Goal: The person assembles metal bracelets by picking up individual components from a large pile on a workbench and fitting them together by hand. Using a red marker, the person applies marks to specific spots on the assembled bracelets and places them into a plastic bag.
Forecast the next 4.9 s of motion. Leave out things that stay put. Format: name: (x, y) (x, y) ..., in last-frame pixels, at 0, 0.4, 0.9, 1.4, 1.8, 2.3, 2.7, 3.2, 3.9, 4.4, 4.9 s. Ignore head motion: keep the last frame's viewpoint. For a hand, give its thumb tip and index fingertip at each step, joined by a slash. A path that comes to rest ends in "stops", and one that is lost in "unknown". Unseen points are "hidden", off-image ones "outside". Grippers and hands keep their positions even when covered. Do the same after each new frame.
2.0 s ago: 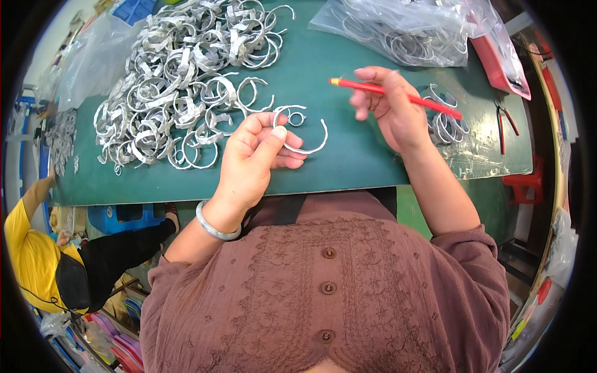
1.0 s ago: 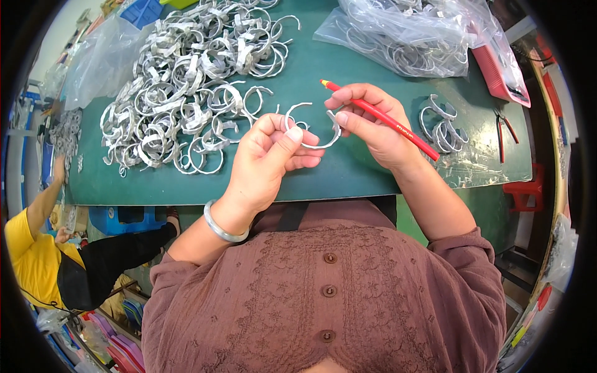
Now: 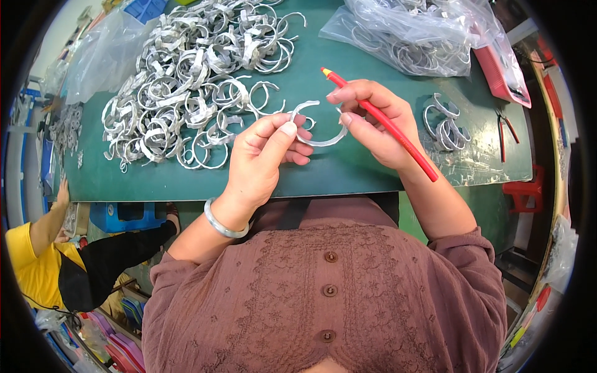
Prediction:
red marking pencil: (382, 120) (379, 120) (366, 125) (366, 126) (376, 112) (385, 123) (385, 122) (385, 122) (381, 130) (377, 136) (377, 133)
silver open cuff bracelet: (318, 124) (320, 129) (323, 140) (322, 141) (321, 134) (314, 125) stops
left hand: (288, 125)/(301, 120) (294, 130)/(305, 129) (304, 138)/(311, 139) (308, 141)/(312, 140) (296, 132)/(305, 135) (286, 126)/(298, 128) (281, 126)/(300, 124) (282, 128)/(298, 124) (287, 132)/(297, 117) (300, 150)/(282, 103) (296, 153)/(293, 121)
right hand: (348, 118)/(338, 98) (344, 116)/(334, 97) (322, 122)/(318, 105) (321, 124)/(314, 108) (337, 96)/(327, 90) (342, 115)/(337, 103) (342, 116)/(337, 99) (341, 118)/(337, 98) (344, 123)/(338, 103) (345, 135)/(344, 102) (344, 134)/(344, 98)

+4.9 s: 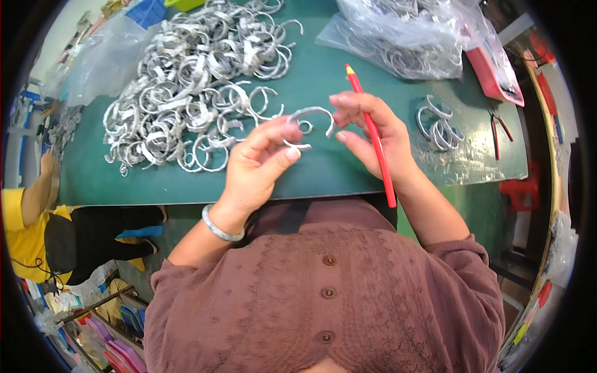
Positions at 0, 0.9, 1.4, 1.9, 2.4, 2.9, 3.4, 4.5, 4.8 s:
red marking pencil: (374, 134) (378, 122) (372, 128) (358, 126) (348, 118) (350, 114) (362, 110) (355, 140) (343, 162)
pile of silver cuff bracelets: (194, 85) (194, 85) (194, 85) (197, 82) (199, 82) (210, 76) (221, 71) (222, 80) (222, 80)
small silver ring: (304, 127) (304, 127) (304, 127) (304, 127) (304, 127) (304, 127) (304, 127) (342, 125) (324, 147)
pair of small silver rings: (123, 171) (123, 171) (123, 171) (123, 171) (123, 171) (123, 171) (123, 171) (125, 167) (160, 158)
silver open cuff bracelet: hidden hidden hidden hidden hidden hidden hidden (140, 166) (152, 151)
left hand: (296, 155)/(293, 124) (94, 43)/(92, 39) (125, 105)/(111, 91) (131, 121)/(116, 108) (135, 125)/(119, 108) (159, 130)/(132, 111) (214, 136)/(160, 109) (129, 165)/(121, 155) (158, 160)/(150, 149)
right hand: (342, 136)/(342, 101) (354, 115)/(350, 94) (348, 121)/(345, 103) (336, 123)/(331, 104) (324, 117)/(317, 99) (324, 112)/(319, 93) (336, 104)/(330, 86) (358, 135)/(351, 128) (339, 158)/(335, 150)

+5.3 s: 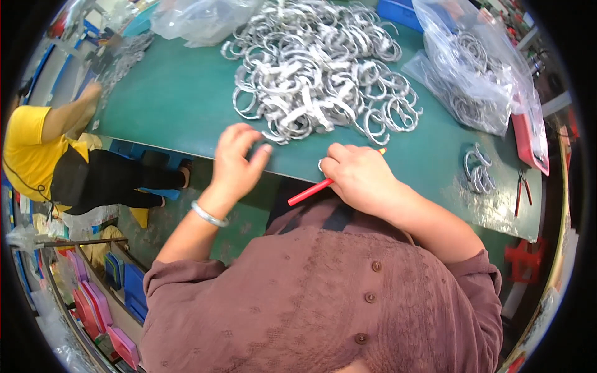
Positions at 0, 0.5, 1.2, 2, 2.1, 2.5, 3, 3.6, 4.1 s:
red marking pencil: (334, 178) (321, 172) (318, 172) (324, 173) (324, 174) (313, 189) (314, 194) (359, 174) (403, 140)
small silver ring: (323, 165) (311, 160) (307, 161) (311, 160) (311, 161) (295, 172) (280, 176) (226, 131) hidden
pair of small silver rings: hidden hidden hidden (243, 143) (243, 143) (243, 143) (243, 143) (241, 135) (224, 114)
left hand: (265, 147)/(257, 138) (282, 151)/(283, 144) (274, 132)/(270, 132) (280, 147)/(276, 147) (281, 151)/(278, 151) (284, 168)/(289, 165) (275, 157)/(286, 155) (242, 127)/(232, 129) (222, 107)/(217, 106)
right hand: (336, 176)/(338, 173) (322, 171)/(323, 167) (320, 172)/(321, 167) (327, 173)/(322, 165) (328, 174)/(322, 165) (309, 184)/(309, 177) (310, 188)/(305, 177) (359, 174)/(358, 164) (409, 140)/(406, 129)

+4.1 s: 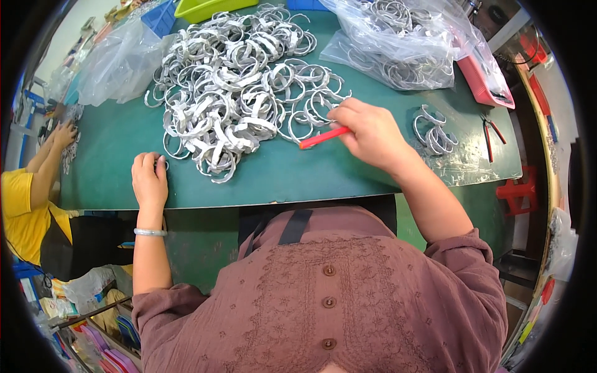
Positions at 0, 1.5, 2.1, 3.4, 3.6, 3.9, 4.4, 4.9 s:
red marking pencil: (336, 132) (336, 134) (325, 124) (379, 88) (378, 91) (376, 94) (380, 94) (379, 105)
silver open cuff bracelet: (324, 107) (319, 110) (299, 97) (327, 104) stops
left hand: (160, 157)/(156, 157) (280, 141)/(282, 123) (279, 104)/(266, 78) (307, 106)/(308, 98) (309, 106)/(310, 97) (308, 105)/(309, 99) (311, 110)/(310, 97) (304, 105)/(309, 93)
right hand: (342, 130)/(336, 120) (341, 130)/(333, 123) (325, 115)/(320, 112) (352, 92)/(342, 93) (353, 95)/(342, 91) (352, 97)/(341, 90) (356, 95)/(342, 88) (352, 106)/(346, 92)

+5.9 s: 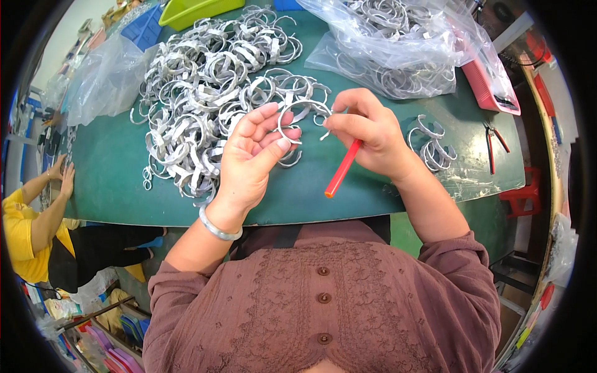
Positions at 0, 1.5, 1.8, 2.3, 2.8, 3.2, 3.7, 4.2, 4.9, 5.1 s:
red marking pencil: (349, 159) (301, 55) (306, 55) (305, 42) (309, 86) (331, 110) (350, 143) (374, 169) stops
silver open cuff bracelet: hidden hidden hidden hidden (270, 94) (265, 105) (279, 118) (303, 133) (303, 127) (303, 127)
left hand: (285, 138)/(276, 106) (267, 154)/(269, 132) (273, 154)/(276, 132) (277, 149)/(280, 128) (272, 120)/(278, 113) (249, 123)/(259, 114) (255, 129)/(269, 118) (274, 135)/(290, 124) (265, 130)/(282, 121) (275, 133)/(285, 122)
right hand: (339, 131)/(332, 124) (308, 63)/(309, 53) (309, 65)/(309, 56) (312, 56)/(309, 49) (291, 98)/(280, 72) (334, 130)/(323, 108) (361, 145)/(344, 142) (332, 118)/(317, 113) stops

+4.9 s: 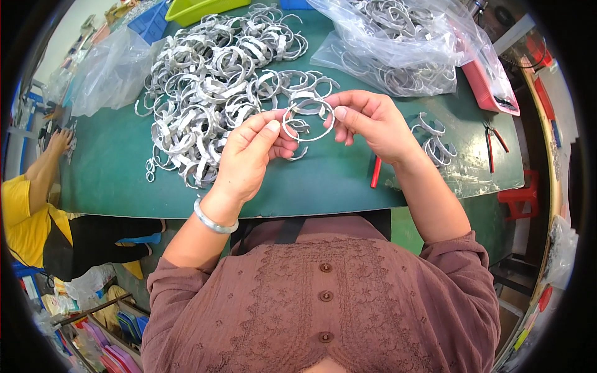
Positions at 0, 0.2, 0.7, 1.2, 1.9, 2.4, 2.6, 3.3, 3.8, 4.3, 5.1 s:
silver open cuff bracelet: hidden hidden hidden hidden hidden hidden hidden (304, 104) (304, 104) (303, 116) (275, 155)
left hand: (272, 122)/(288, 114) (282, 125)/(291, 115) (280, 127)/(286, 114) (282, 132)/(285, 115) (280, 135)/(271, 100) (283, 143)/(261, 99) unknown
right hand: (338, 110)/(326, 105) (338, 111)/(326, 106) (338, 118)/(326, 106) (339, 123)/(326, 108) (338, 146)/(327, 134) (341, 147)/(333, 139) (342, 147)/(333, 137) (439, 22)/(435, 0) (303, 135)/(306, 126) (309, 143)/(313, 141) (333, 140)/(320, 121)

